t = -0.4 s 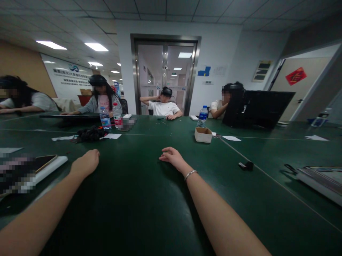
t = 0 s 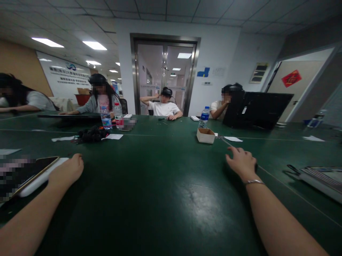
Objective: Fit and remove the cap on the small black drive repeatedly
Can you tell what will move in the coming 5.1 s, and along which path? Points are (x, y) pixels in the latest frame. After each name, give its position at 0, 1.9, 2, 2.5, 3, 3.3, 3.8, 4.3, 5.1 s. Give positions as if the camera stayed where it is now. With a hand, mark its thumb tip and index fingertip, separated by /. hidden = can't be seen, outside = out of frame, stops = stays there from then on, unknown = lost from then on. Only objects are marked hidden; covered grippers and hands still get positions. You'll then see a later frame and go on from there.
small black USB drive: (255, 167) (172, 158) (171, 159) (175, 156) (178, 158) (180, 154) (174, 154) stops
right hand: (226, 153)/(228, 149) (167, 161)/(166, 159) (167, 161)/(165, 158) (170, 156)/(168, 153) (173, 154)/(174, 154) (177, 149)/(178, 148) (169, 158)/(170, 153) (174, 153)/(172, 149) (173, 149)/(173, 152)

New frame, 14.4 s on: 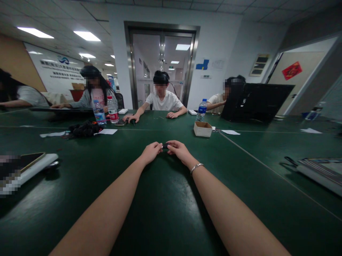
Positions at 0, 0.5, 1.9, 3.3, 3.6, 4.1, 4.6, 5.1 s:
small black USB drive: (165, 146) (164, 146) (163, 147) (163, 147) (164, 152) (201, 146) (247, 159) (243, 160)
left hand: (162, 143)/(162, 150) (162, 143)/(162, 149) (160, 140)/(161, 153) (160, 141)/(160, 152) (161, 142)/(160, 153) (109, 151)/(102, 147) (60, 159)/(54, 162) (88, 154)/(86, 154)
right hand: (166, 147)/(166, 143) (166, 147)/(166, 144) (165, 148)/(165, 144) (166, 148)/(165, 144) (161, 155)/(160, 150) (197, 146)/(197, 142) (242, 146)/(244, 152) (236, 145)/(238, 152)

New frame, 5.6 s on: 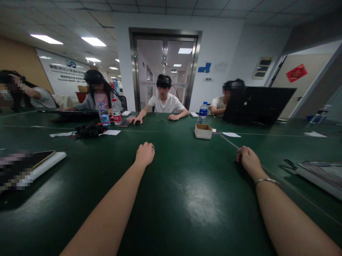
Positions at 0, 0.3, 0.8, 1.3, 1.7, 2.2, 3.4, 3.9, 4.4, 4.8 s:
small black USB drive: hidden (155, 150) (155, 150) (155, 150) (155, 150) hidden (166, 149) stops
left hand: (153, 149)/(153, 149) (158, 151)/(158, 151) (158, 151)/(158, 150) (158, 151)/(158, 150) (158, 151)/(159, 150) (159, 143)/(160, 146) (164, 144)/(160, 144) (162, 143)/(159, 145) stops
right hand: (241, 146)/(238, 152) (241, 148)/(237, 152) (242, 147)/(239, 152) (240, 155)/(241, 157) (239, 157)/(239, 157) (232, 146)/(236, 145) (162, 151)/(161, 147) (164, 150)/(163, 146) stops

